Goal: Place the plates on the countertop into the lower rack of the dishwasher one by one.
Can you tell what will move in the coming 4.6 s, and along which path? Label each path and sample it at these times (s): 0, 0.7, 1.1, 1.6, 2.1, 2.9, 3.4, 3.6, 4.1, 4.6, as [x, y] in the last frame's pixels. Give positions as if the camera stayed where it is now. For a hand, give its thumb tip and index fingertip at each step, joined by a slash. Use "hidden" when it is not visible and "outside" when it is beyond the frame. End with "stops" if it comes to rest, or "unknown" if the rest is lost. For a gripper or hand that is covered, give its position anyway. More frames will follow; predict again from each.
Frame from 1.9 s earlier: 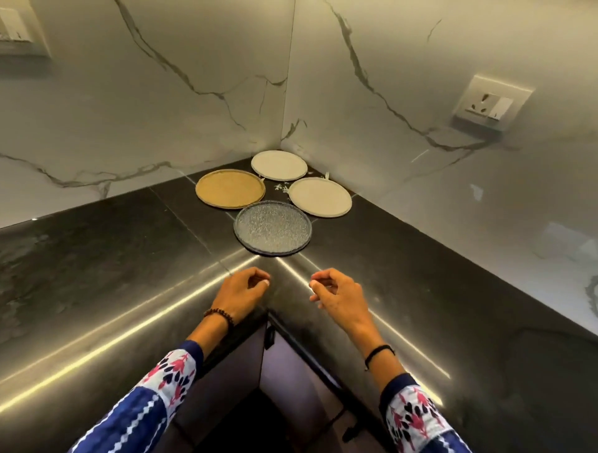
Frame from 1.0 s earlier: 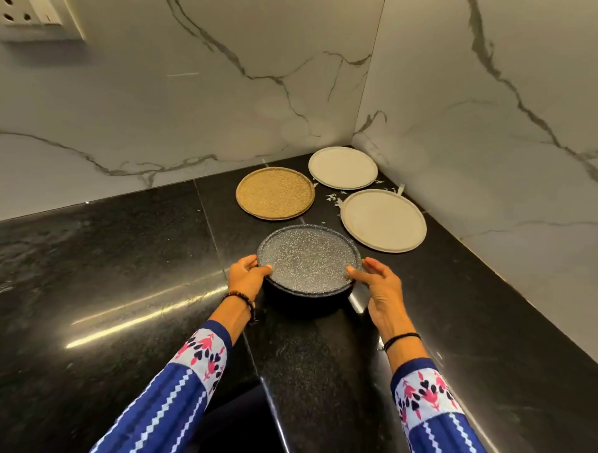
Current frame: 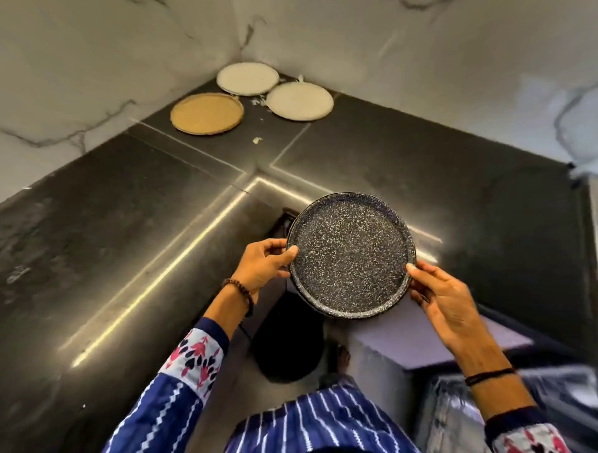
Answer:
dark grey speckled plate: [351, 255] outside outside outside outside outside outside outside outside outside
left hand: [297, 251]/[294, 247] [447, 403]/[437, 393] outside outside outside outside outside outside outside [566, 446]/[570, 440]
right hand: [407, 269]/[408, 259] outside outside outside outside outside outside outside outside outside

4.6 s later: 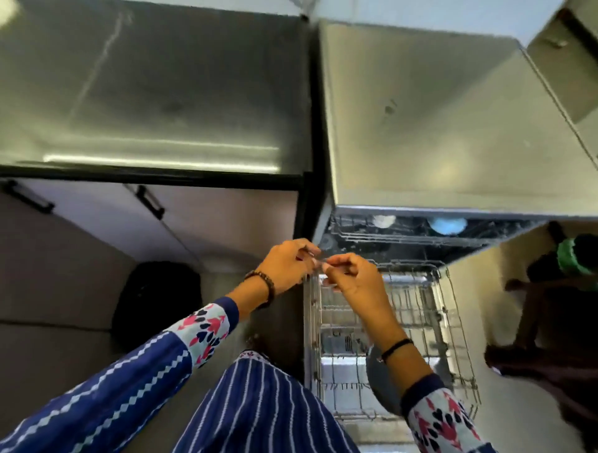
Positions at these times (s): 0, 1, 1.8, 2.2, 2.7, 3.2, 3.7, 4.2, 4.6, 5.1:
off-white plate: outside outside outside outside outside outside outside [58, 157] [174, 222] [339, 299]
left hand: [313, 261]/[318, 255] outside outside outside outside outside outside outside [99, 228]/[97, 234] [285, 307]/[281, 311]
right hand: [326, 268]/[328, 265] outside outside outside/[15, 1] [9, 9]/[19, 4] [10, 19]/[16, 12] [5, 57]/[28, 57] [81, 162]/[114, 159] [200, 246]/[230, 241] [381, 329]/[394, 323]

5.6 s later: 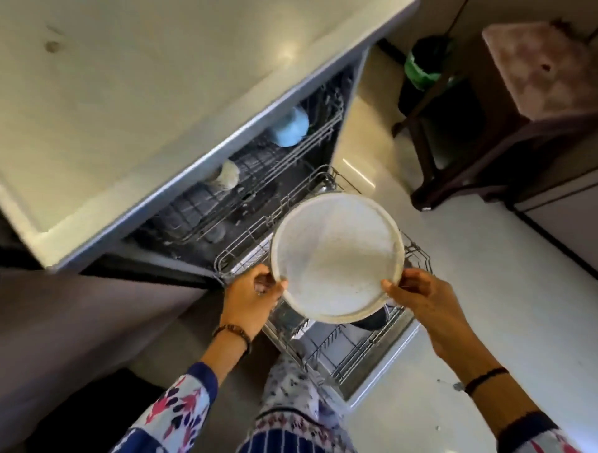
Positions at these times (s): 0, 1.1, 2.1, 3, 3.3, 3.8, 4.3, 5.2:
off-white plate: [337, 258] [372, 278] [363, 275] hidden hidden hidden hidden hidden
left hand: [287, 283]/[279, 279] [340, 261]/[342, 257] [338, 273]/[347, 264] outside outside unknown
right hand: [383, 286]/[388, 277] [401, 301]/[399, 298] [364, 276]/[363, 268] outside outside unknown

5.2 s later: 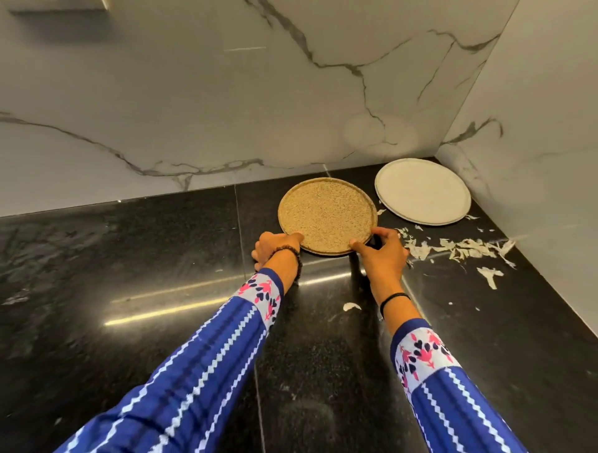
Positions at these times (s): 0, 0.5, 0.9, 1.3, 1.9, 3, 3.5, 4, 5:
tan speckled plate: [327, 216] [320, 230] [303, 293] outside outside hidden hidden hidden hidden
left hand: [300, 232]/[280, 241] [283, 251]/[274, 249] [245, 301]/[239, 298] outside outside unknown
right hand: [347, 243]/[369, 230] [351, 263]/[375, 247] [350, 333]/[368, 317] outside outside unknown

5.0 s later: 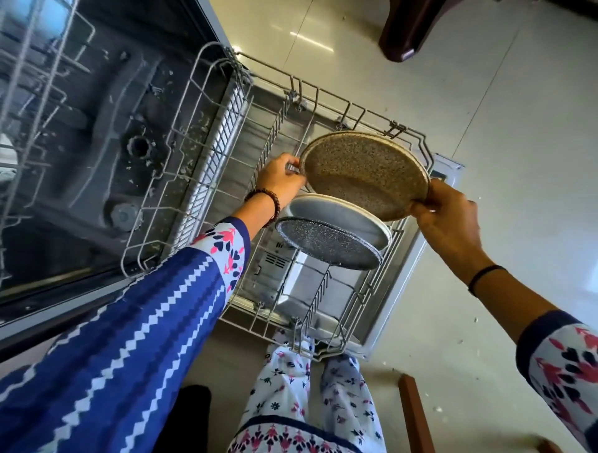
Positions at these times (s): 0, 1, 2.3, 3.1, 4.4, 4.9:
tan speckled plate: [364, 176] [347, 191] outside stops
left hand: [305, 180]/[303, 166] [289, 186]/[295, 174] unknown
right hand: [414, 203]/[410, 192] [386, 205]/[388, 190] unknown

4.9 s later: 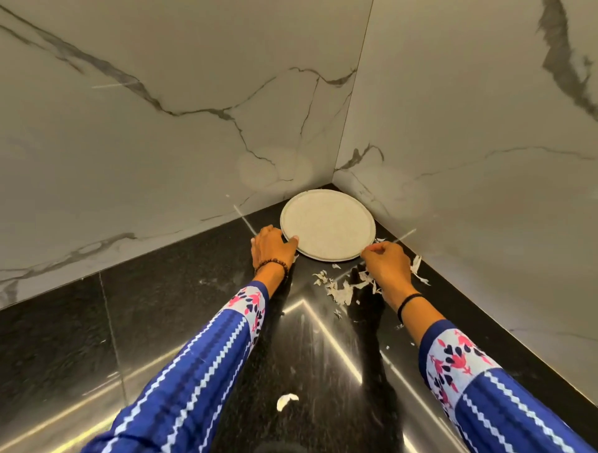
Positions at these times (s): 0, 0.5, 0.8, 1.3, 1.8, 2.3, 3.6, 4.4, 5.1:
white plate: [328, 225] [329, 228] [336, 251] [371, 400] outside hidden hidden hidden hidden
left hand: [298, 236]/[286, 244] [289, 233]/[283, 234] [288, 265]/[281, 259] outside/[278, 440] outside unknown
right hand: [367, 252]/[364, 253] [362, 247]/[367, 250] [378, 275]/[383, 278] outside outside unknown

